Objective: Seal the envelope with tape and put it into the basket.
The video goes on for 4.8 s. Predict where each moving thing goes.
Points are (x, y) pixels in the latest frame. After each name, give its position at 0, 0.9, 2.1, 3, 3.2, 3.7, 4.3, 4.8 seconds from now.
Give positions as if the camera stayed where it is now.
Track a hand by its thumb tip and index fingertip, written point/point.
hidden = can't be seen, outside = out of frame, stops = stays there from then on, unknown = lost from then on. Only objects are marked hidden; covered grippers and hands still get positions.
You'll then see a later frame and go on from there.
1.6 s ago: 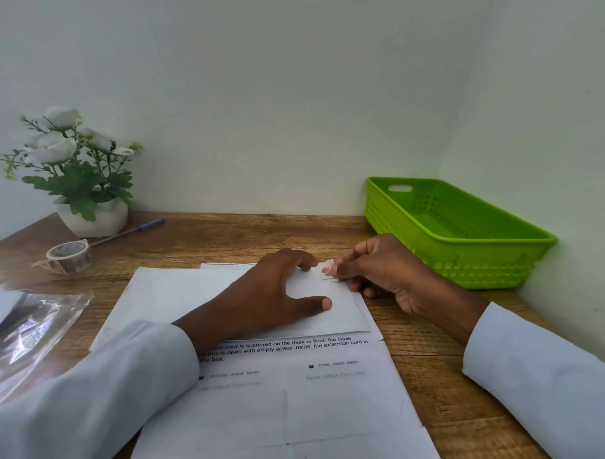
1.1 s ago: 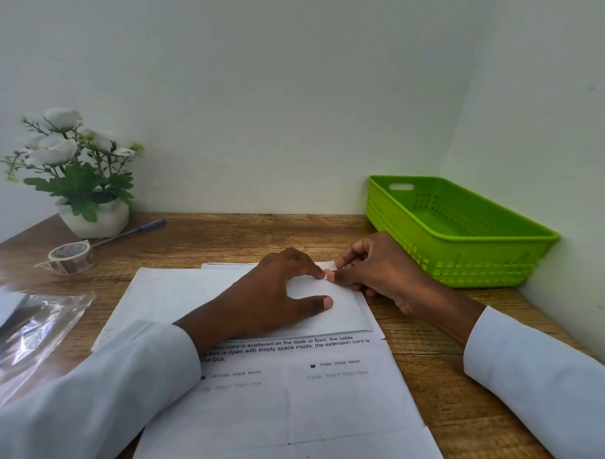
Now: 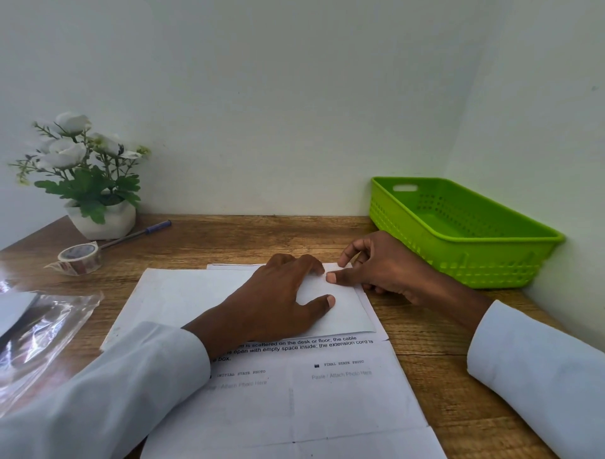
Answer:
white envelope with red sticker: (236, 304) (259, 309) (252, 262) (435, 112) (446, 164) (439, 206) (434, 208) (434, 208)
small piece of red-patterned tape: (330, 275) (327, 263) (305, 177) (387, 15) (397, 93) hidden hidden hidden
left hand: (333, 297)/(326, 269) (311, 288)/(287, 269) (265, 199)/(260, 217) (393, 108)/(388, 116) (413, 150)/(404, 152) (408, 197)/(414, 184) (432, 194)/(423, 186) (361, 230)/(344, 224)
right hand: (324, 277)/(340, 268) (324, 253)/(336, 266) (315, 243)/(314, 234) (469, 114)/(475, 110) (481, 150)/(480, 148) (475, 213)/(475, 196) (467, 196)/(472, 184) (366, 223)/(364, 223)

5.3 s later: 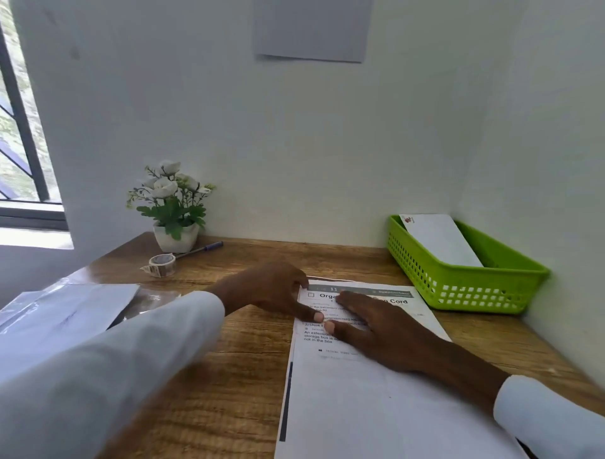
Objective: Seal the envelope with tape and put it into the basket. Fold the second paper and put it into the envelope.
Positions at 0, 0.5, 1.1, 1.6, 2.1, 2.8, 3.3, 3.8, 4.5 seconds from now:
printed 'Organize Extension Cord' sheet: (373, 374) (344, 356) (335, 349) (336, 345) (324, 330) (327, 290) (324, 294) (314, 280) (319, 270)
left hand: (322, 313)/(312, 283) (285, 301)/(282, 274) (294, 303)/(277, 271) (295, 303)/(279, 269) (282, 279)/(264, 254) (278, 272)/(285, 256) (256, 250)/(274, 248) (286, 286)/(288, 255) (297, 265)/(291, 260)
right hand: (327, 323)/(332, 294) (290, 307)/(302, 282) (305, 288)/(308, 287) (359, 301)/(372, 287) (364, 288)/(373, 270) (361, 274)/(354, 262) (369, 271)/(367, 265) (358, 268)/(349, 251) (347, 267)/(349, 261)

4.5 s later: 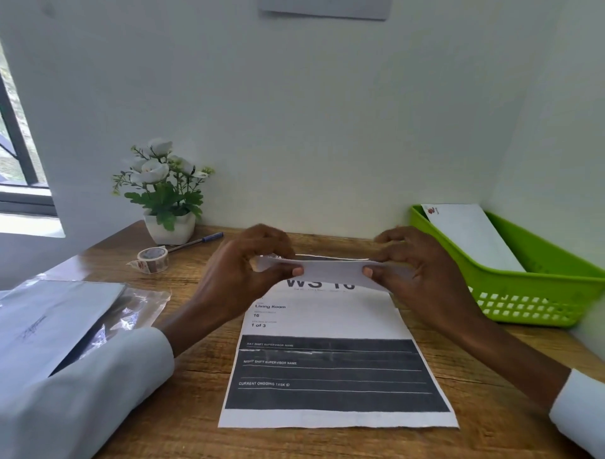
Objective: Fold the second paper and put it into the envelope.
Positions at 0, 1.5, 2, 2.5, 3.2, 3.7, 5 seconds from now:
printed 'Organize Extension Cord' sheet: (333, 272) (320, 298) (263, 318) stops
white envelope with blue signature: (38, 333) (38, 333) (38, 333) (56, 398) (54, 360) (176, 293) (269, 267)
left hand: (306, 266)/(299, 259) (306, 299)/(305, 269) (169, 281)/(185, 260) (81, 326)/(32, 299) (74, 261)/(84, 211) (208, 225)/(235, 191) (288, 314)/(287, 214)
right hand: (365, 267)/(368, 261) (340, 290)/(339, 271) (149, 277)/(142, 276) (67, 311)/(98, 281) (112, 268)/(120, 251) (252, 243)/(262, 230) (338, 256)/(323, 243)

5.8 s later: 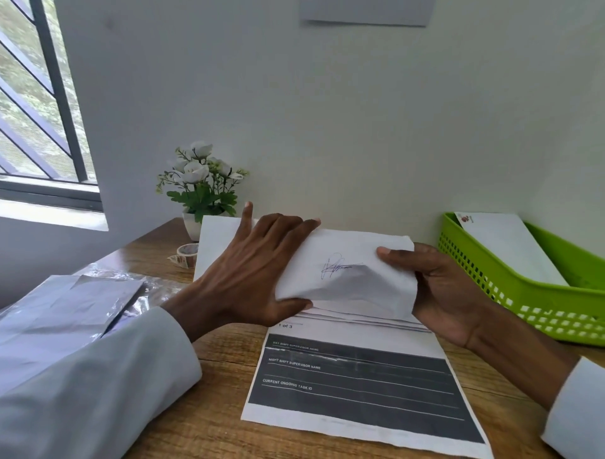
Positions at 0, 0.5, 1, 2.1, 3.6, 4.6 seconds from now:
printed 'Organize Extension Cord' sheet: (364, 319) (359, 310) (350, 316) (417, 228) (430, 275) (413, 273)
white envelope with blue signature: (302, 267) (288, 267) (288, 270) (259, 229) (254, 247) (270, 272)
left hand: (312, 305)/(313, 222) (295, 297)/(295, 227) (294, 297)/(295, 225) (278, 266)/(264, 193) (277, 282)/(272, 203) (287, 307)/(304, 230)
right hand: (381, 254)/(356, 246) (373, 287)/(372, 277) (360, 322)/(360, 289) (435, 228)/(436, 221) (453, 261)/(442, 249) (434, 252)/(430, 250)

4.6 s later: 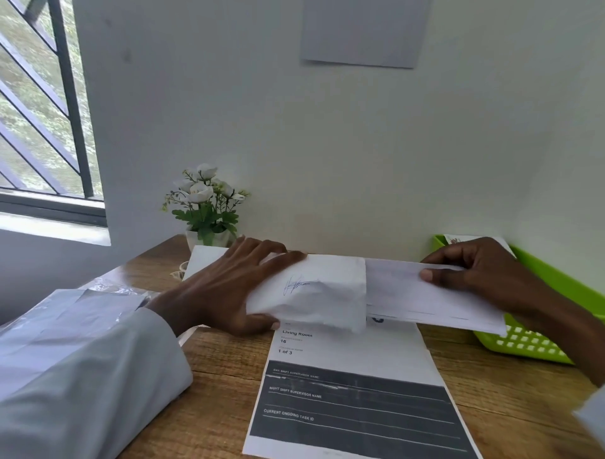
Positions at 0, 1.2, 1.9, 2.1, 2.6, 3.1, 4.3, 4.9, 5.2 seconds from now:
printed 'Organize Extension Cord' sheet: (402, 292) hidden hidden hidden hidden (387, 255) hidden hidden hidden
white envelope with blue signature: (269, 289) (293, 291) (283, 272) (292, 254) (331, 240) (348, 260) (349, 257) (340, 255) (343, 259)
left hand: (284, 323)/(301, 250) (305, 319)/(320, 251) (312, 289)/(309, 227) (323, 271)/(307, 203) (336, 269)/(308, 188) (340, 290)/(342, 253) (317, 245)/(313, 253) (319, 251)/(319, 211) (317, 243)/(317, 234)
right hand: (421, 272)/(417, 270) (394, 301)/(380, 300) (392, 245)/(374, 262) (350, 275)/(358, 242) (361, 268)/(364, 223) (335, 294)/(344, 260) (384, 256)/(390, 232) (387, 252)/(382, 249) (386, 255)/(379, 249)

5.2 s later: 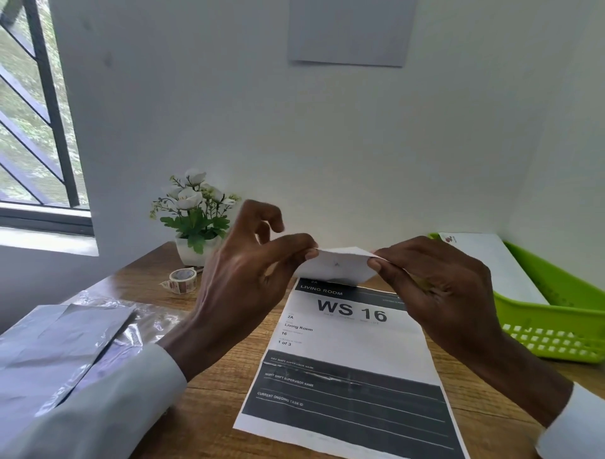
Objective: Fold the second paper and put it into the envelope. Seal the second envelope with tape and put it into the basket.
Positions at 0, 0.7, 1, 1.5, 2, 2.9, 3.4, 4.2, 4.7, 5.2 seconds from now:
white envelope with blue signature: (337, 264) (355, 261) (342, 267) (339, 279) (342, 279) (327, 283) (322, 259) (312, 330) stops
left hand: (310, 248)/(310, 239) (327, 271)/(328, 239) (311, 248)/(320, 230) (332, 264)/(332, 255) (323, 262)/(322, 257) (273, 241)/(273, 249) (254, 247)/(244, 233) (251, 305)/(251, 285) (235, 272)/(236, 270) (162, 287)/(174, 272)
right hand: (381, 258)/(375, 253) (320, 312)/(312, 296) (363, 239)/(377, 203) (349, 267)/(344, 261) (370, 262)/(367, 266) (336, 322)/(334, 321) (388, 268)/(396, 252) (382, 329)/(389, 305) (291, 268)/(301, 265) (187, 281)/(183, 266)

